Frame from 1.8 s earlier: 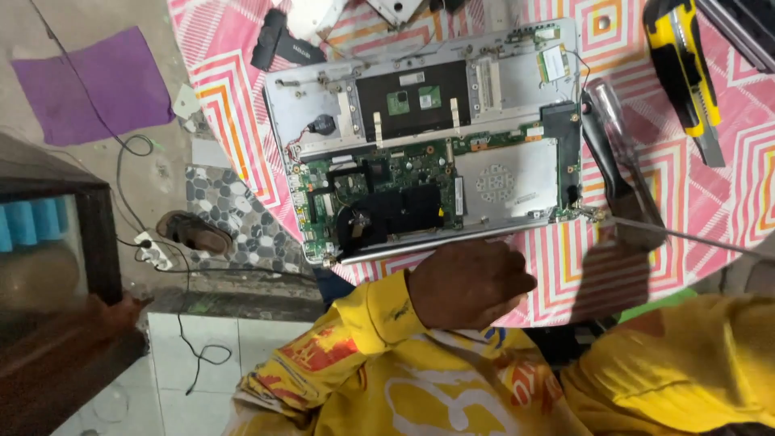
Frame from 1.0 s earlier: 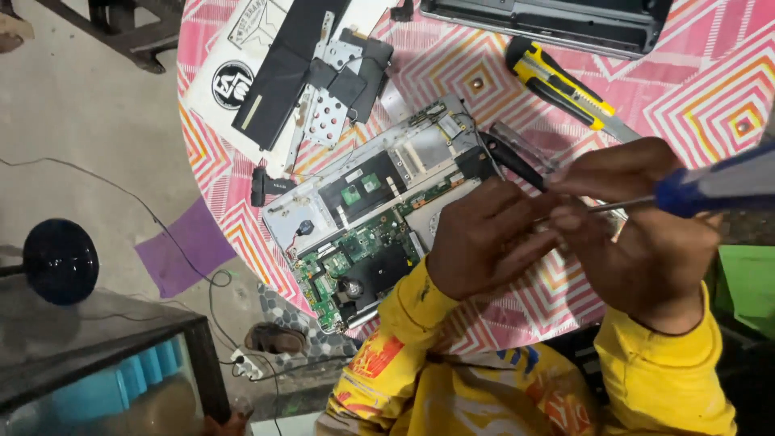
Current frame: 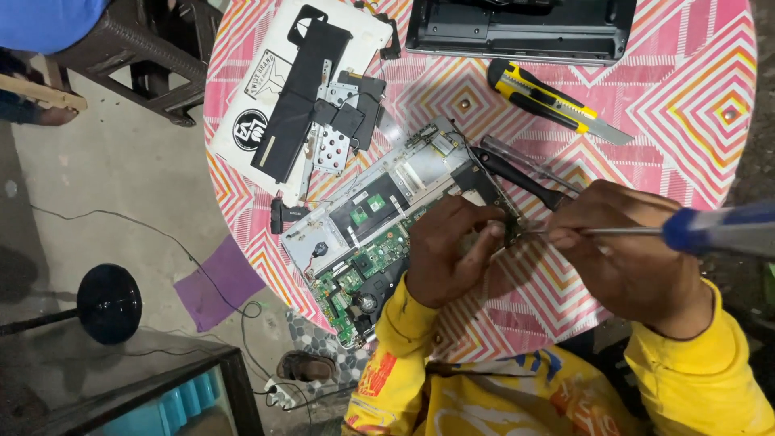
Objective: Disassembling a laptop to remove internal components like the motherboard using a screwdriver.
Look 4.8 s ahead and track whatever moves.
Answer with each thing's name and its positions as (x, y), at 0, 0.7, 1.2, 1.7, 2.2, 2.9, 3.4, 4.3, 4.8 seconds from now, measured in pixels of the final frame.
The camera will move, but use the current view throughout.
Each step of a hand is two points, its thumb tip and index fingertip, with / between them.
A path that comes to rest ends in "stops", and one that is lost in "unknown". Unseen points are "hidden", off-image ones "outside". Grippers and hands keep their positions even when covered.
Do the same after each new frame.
long screwdriver with blue and white handle: (666, 231) (654, 211) (647, 220) (613, 227) (576, 254) (524, 290) (540, 281) (564, 265) (289, 304)
left hand: (502, 233)/(504, 216) (439, 235)/(433, 235) (409, 239)/(414, 228) (442, 299)/(446, 276) (325, 345)/(315, 332) (377, 350)/(320, 328) (377, 359)/(312, 328) (334, 359)/(311, 339) (309, 370)/(303, 355)
right hand: (550, 229)/(551, 234) (628, 209)/(621, 213) (612, 221)/(598, 225) (632, 225)/(626, 214) unknown

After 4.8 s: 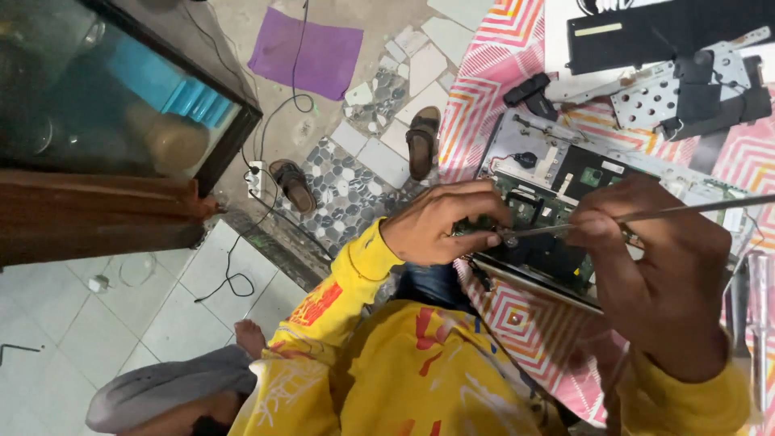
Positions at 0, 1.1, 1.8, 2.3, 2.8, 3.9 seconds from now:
long screwdriver with blue and white handle: (690, 210) (586, 152) (544, 173) (554, 191) (545, 233) (487, 210)
left hand: (492, 241)/(506, 227) (475, 240)/(482, 232) (470, 239)/(486, 230) (477, 241)/(491, 225) (475, 240)/(482, 230) (479, 241)/(485, 232)
right hand: (582, 218)/(573, 232) (616, 139)/(620, 108) (518, 178)/(640, 182) (587, 224)/(563, 135) (576, 276)/(517, 190) (437, 273)/(467, 192)

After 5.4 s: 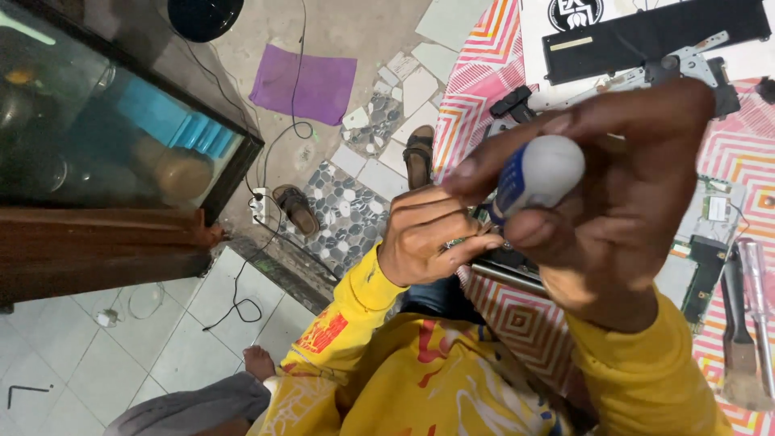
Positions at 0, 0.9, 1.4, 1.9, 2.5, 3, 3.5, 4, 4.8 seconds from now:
long screwdriver with blue and white handle: (515, 194) (536, 218) (537, 216) (521, 196) (658, 178) (732, 206) (758, 281) (680, 383) (651, 370)
left hand: (496, 240)/(483, 237) (483, 241)/(480, 237) (479, 238)/(462, 236) (482, 251)/(467, 237) (466, 256)/(463, 250) (492, 258)/(490, 255) (499, 241)/(496, 236) (526, 225)/(528, 191) (532, 210)/(523, 198)
right hand: (526, 240)/(570, 129) (474, 238)/(503, 209) (470, 241)/(483, 235) (478, 239)/(484, 233) (567, 207)/(560, 216) (657, 214)/(647, 217) (703, 283)/(693, 282) (665, 378)/(654, 376) (583, 351)/(579, 346)

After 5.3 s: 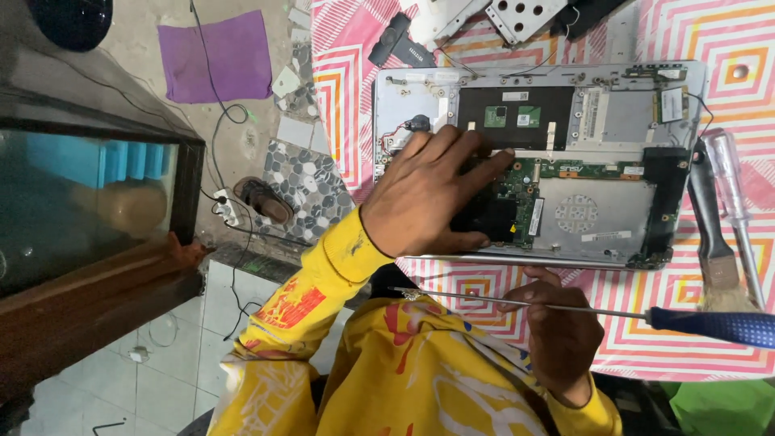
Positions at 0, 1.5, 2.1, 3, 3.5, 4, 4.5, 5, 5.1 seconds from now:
left hand: (481, 239)/(508, 150) (494, 178)/(517, 164) (490, 170)/(512, 163) (428, 120)/(445, 120) (378, 151)/(380, 149) (374, 144)/(385, 139) (390, 171)/(418, 152) (414, 166)/(411, 160) (418, 166)/(413, 158)
right hand: (533, 308)/(532, 301) (534, 293)/(531, 293) (543, 301)/(532, 293) (546, 298)/(532, 294) (542, 300)/(533, 297) (544, 298)/(533, 298) (542, 299)/(534, 300) stops

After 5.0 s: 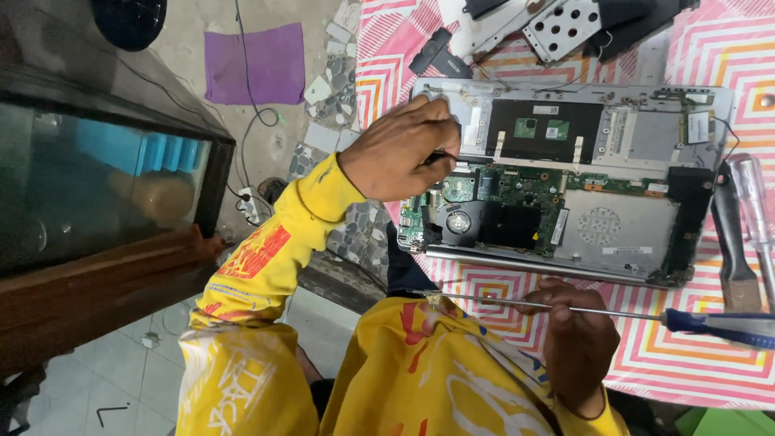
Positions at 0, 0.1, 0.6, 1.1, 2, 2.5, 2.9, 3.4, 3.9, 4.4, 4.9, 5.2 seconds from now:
long screwdriver with blue and white handle: (624, 314) (626, 311) (620, 310) (626, 297) (631, 293) (612, 302) (602, 294) (600, 326) (558, 308) (554, 293) (545, 282) (555, 292)
left hand: (445, 162)/(443, 156) (449, 163)/(445, 155) (426, 264)/(408, 198) (455, 249)/(407, 183) (423, 253)/(400, 209) (398, 248)/(388, 221) (422, 254)/(389, 221) (439, 295)/(438, 265) (450, 285)/(451, 270) (457, 279)/(455, 269) (460, 279)/(458, 269) (465, 296)/(472, 278)
right hand: (564, 306)/(550, 300) (563, 306)/(552, 303) (562, 303)/(555, 299) (568, 293)/(560, 296) (590, 289)/(570, 294) (582, 304)/(568, 307) (554, 293)/(543, 295) (600, 335)/(582, 316) (586, 339)/(574, 332) (550, 207)/(566, 196) (545, 178)/(548, 167) (476, 161)/(467, 148)

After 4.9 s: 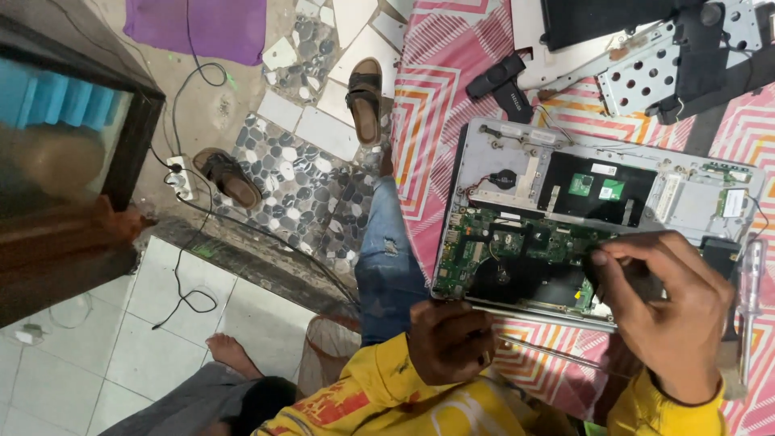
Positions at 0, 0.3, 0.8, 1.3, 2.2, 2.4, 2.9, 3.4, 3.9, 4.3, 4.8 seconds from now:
long screwdriver with blue and white handle: (593, 366) (590, 365) (575, 361) (561, 358) (567, 361) (566, 361) (587, 367) stops
left hand: (492, 342)/(495, 336) (486, 352)/(499, 337) (490, 356)/(498, 346) (490, 357)/(499, 346) (492, 356)/(498, 349) (490, 355)/(499, 346) stops
right hand: (604, 259)/(610, 250) (542, 237)/(536, 222) (517, 246)/(523, 235) (513, 245)/(516, 236) (508, 246)/(508, 236) (510, 243)/(512, 236) (532, 241)/(500, 220) (517, 236)/(489, 218) (511, 232)/(483, 214) (507, 224)/(505, 213) (527, 224)/(520, 214)

